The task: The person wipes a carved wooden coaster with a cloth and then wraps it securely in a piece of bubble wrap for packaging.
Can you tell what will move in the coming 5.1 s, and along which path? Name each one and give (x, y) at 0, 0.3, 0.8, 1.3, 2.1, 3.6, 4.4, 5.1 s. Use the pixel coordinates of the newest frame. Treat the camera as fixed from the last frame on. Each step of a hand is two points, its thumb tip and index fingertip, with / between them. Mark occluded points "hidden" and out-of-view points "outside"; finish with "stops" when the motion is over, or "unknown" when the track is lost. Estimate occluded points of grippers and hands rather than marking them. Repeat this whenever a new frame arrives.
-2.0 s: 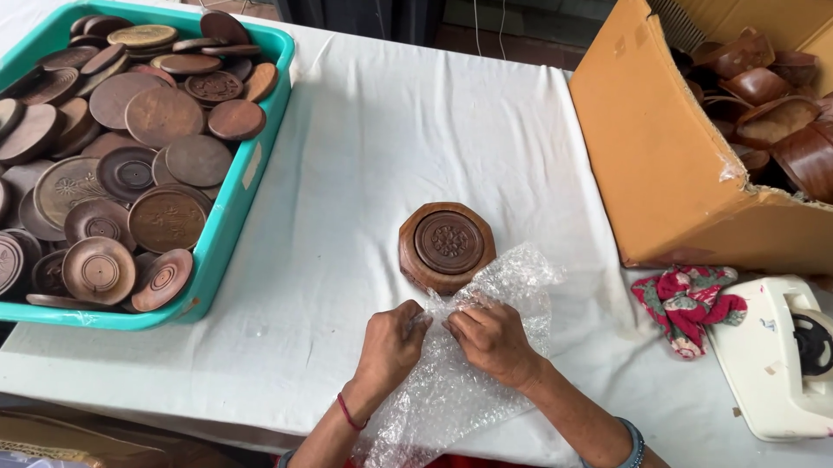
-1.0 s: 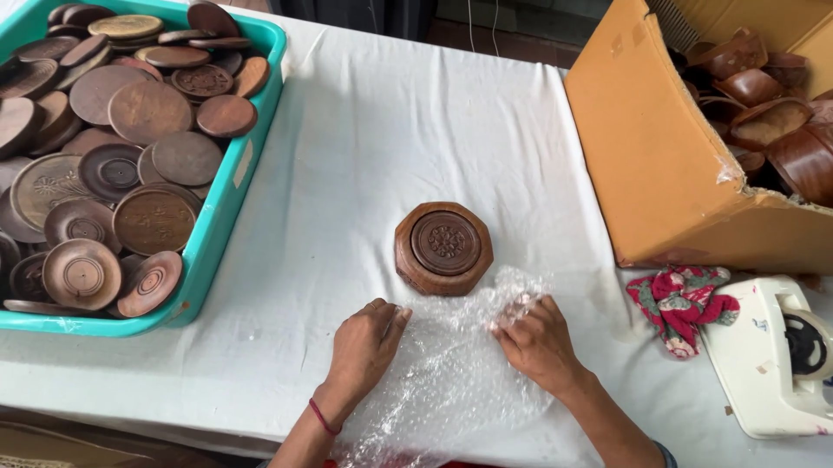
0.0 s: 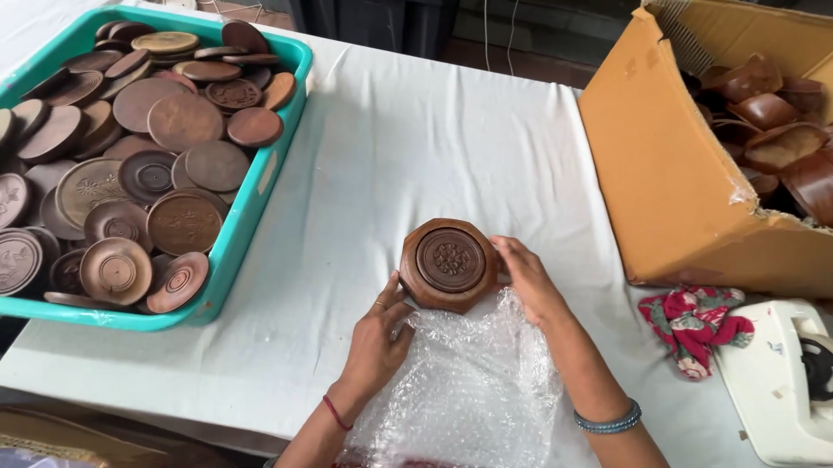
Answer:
carved octagonal wooden coaster holder: (449, 264) (462, 267) (543, 248) (543, 248) (543, 248) (543, 248) (543, 248) (523, 254)
clear bubble wrap sheet: (462, 386) (464, 387) (462, 363) (420, 329) (428, 317) (463, 337) (479, 324) (480, 327)
left hand: (405, 333)/(413, 312) (415, 321)/(426, 300) (429, 283)/(425, 274) (386, 244)/(392, 240) (439, 304)/(445, 271) (426, 339)/(414, 264) (444, 298)/(416, 242) (441, 299)/(413, 243)
right hand: (499, 243)/(486, 240) (503, 257)/(500, 259) (593, 279)/(599, 268) (440, 418)/(433, 355) (434, 301)/(437, 251) (449, 359)/(451, 317) (572, 249)/(588, 236) (533, 247)/(562, 229)

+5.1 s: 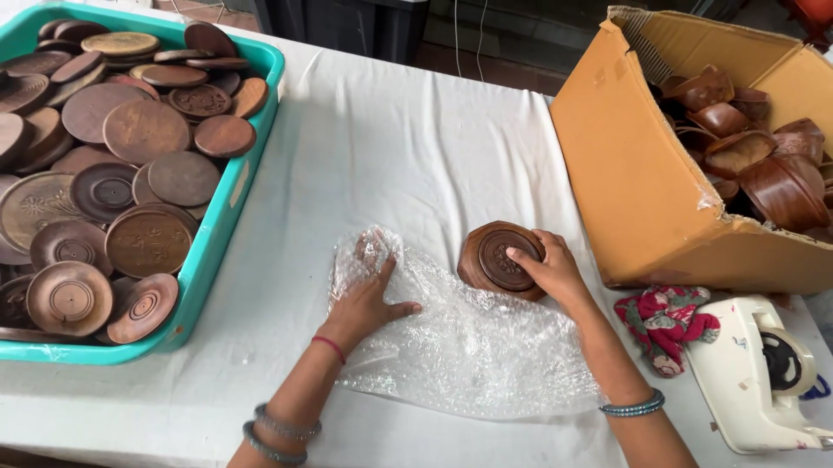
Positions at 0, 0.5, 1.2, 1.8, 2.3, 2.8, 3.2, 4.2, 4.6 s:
carved octagonal wooden coaster holder: (502, 261) (505, 272) (540, 257) (470, 368) (465, 299) (464, 292) (464, 292) (485, 235) (451, 257)
clear bubble wrap sheet: (462, 338) (486, 377) (499, 362) (469, 326) (458, 341) (457, 320) (456, 321) (477, 405) (465, 401)
left hand: (422, 312)/(391, 254) (455, 334)/(447, 287) (465, 326)/(440, 266) (438, 314)/(424, 245) (411, 264)/(404, 227) (388, 250)/(368, 200) (399, 268)/(384, 221) (403, 342)/(417, 335) (411, 367)/(425, 320)
right hand: (511, 253)/(537, 234) (511, 258)/(527, 247) (575, 247)/(567, 245) (497, 346)/(488, 339) (497, 285)/(493, 275) (516, 265)/(503, 232) (508, 233)/(513, 221) (531, 229)/(522, 225) (491, 250)/(494, 246)

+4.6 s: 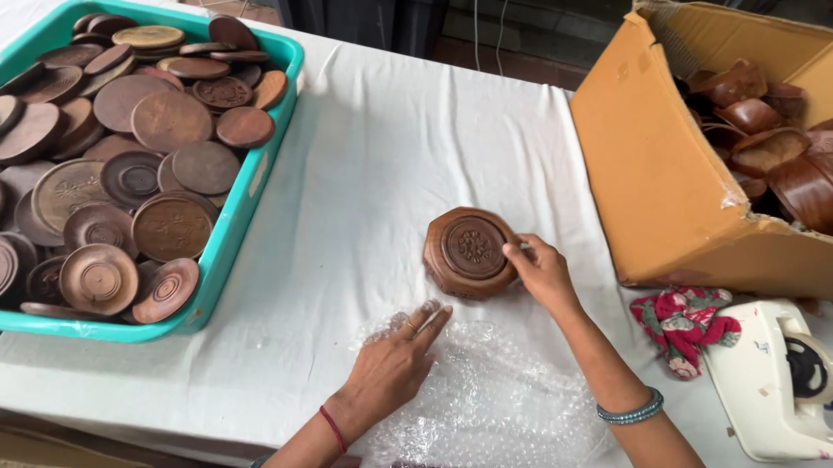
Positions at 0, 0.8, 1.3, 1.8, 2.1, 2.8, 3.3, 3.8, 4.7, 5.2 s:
clear bubble wrap sheet: (479, 393) (520, 393) (503, 357) (485, 296) (478, 296) (500, 297) (488, 300) (493, 305) (476, 298) (491, 305)
left hand: (427, 357)/(443, 312) (496, 372)/(512, 317) (379, 274)/(409, 278) (379, 227)/(384, 209) (374, 236)/(377, 207) (502, 228)/(501, 208) (481, 253)/(458, 206) (419, 239)/(397, 224) (350, 194)/(315, 168) (504, 248)/(505, 215)
right hand: (511, 247)/(514, 244) (546, 316)/(523, 322) (532, 285)/(527, 281) (505, 165)/(513, 159) (472, 170)/(485, 163) (432, 200)/(439, 169) (505, 258)/(524, 218) (492, 256)/(501, 217) (470, 250)/(482, 202) (474, 252)/(486, 203)

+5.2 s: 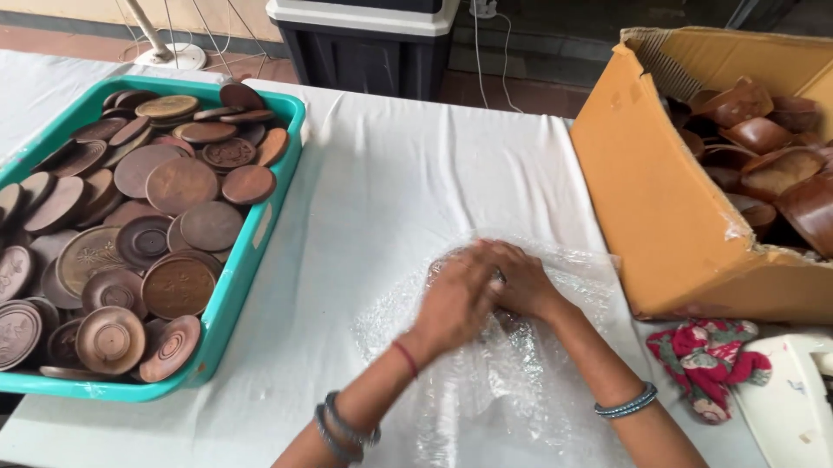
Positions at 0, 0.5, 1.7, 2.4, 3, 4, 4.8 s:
clear bubble wrap sheet: (495, 351) (490, 350) (483, 335) (494, 347) (500, 346) (484, 350) (496, 352)
left hand: (499, 294)/(499, 259) (439, 309)/(433, 256) (377, 306)/(389, 276) (386, 284)/(397, 265) (405, 319)/(410, 283) (372, 330)/(386, 276) (453, 295)/(453, 277)
right hand: (474, 294)/(482, 242) (514, 289)/(511, 257) (532, 324)/(533, 273) (453, 307)/(453, 253) (441, 307)/(450, 254) (431, 319)/(438, 257) (452, 315)/(444, 260)

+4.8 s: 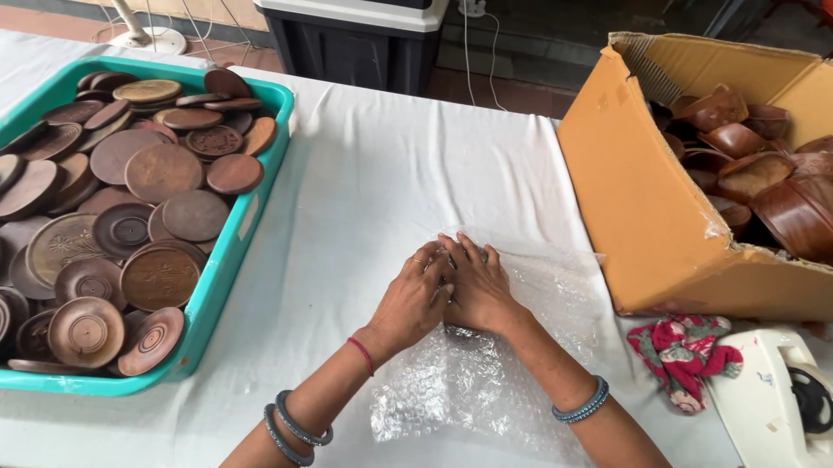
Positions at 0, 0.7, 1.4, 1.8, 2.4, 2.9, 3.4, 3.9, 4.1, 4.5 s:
carved octagonal wooden coaster holder: (459, 289) (459, 289) (458, 290) (466, 292) (452, 321) (446, 332) stops
clear bubble wrap sheet: (484, 344) (479, 345) (468, 341) (467, 337) (451, 335) (462, 343) (491, 350) (481, 345) (438, 345) (477, 352)
left hand: (444, 286)/(444, 269) (402, 299)/(429, 253) (438, 347)/(424, 247) (435, 347)/(424, 250) (419, 302)/(406, 324) (360, 313)/(374, 314) (316, 354)/(315, 330) (361, 347)/(384, 291) (275, 315)/(286, 294) (385, 441)/(384, 438)
right hand: (442, 307)/(435, 252) (423, 314)/(433, 252) (484, 333)/(487, 247) (491, 351)/(500, 252) (519, 295)/(495, 288) (544, 317)/(522, 309) (645, 373)/(639, 336) (484, 325)/(498, 255) (529, 317)/(539, 265) (529, 411)/(533, 387)

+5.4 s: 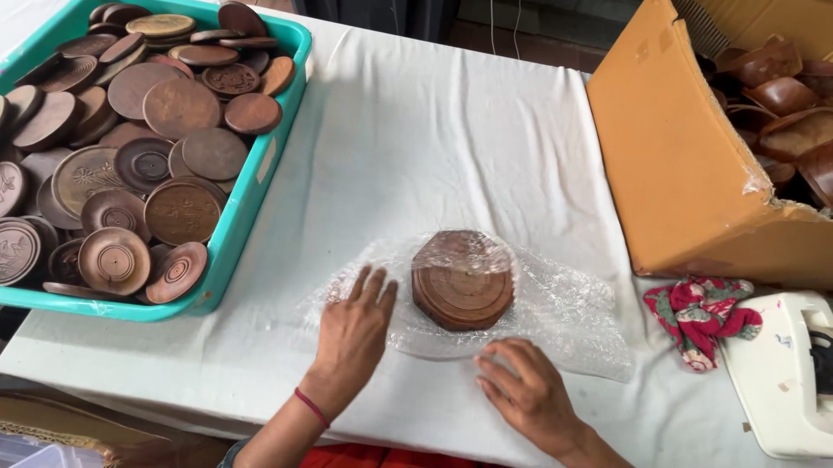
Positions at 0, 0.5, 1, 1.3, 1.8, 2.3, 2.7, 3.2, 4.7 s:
clear bubble wrap sheet: (475, 306) (469, 318) (475, 310) (487, 293) (463, 289) (461, 295) (462, 298) (464, 301) (478, 305)
left hand: (364, 314)/(389, 283) (443, 384)/(429, 297) (443, 335)/(448, 323) (447, 302)/(443, 291) (321, 274)/(336, 253) (501, 374)/(506, 316) (486, 311)/(482, 259) (496, 318)/(480, 248) (495, 326)/(471, 271)
right hand: (480, 382)/(479, 366) (486, 362)/(491, 349) (483, 348)/(492, 329) (495, 320)/(500, 309) (481, 299)/(486, 262) (480, 295)/(487, 260) (499, 259)/(511, 222) (498, 284)/(490, 276) (680, 304)/(671, 288)

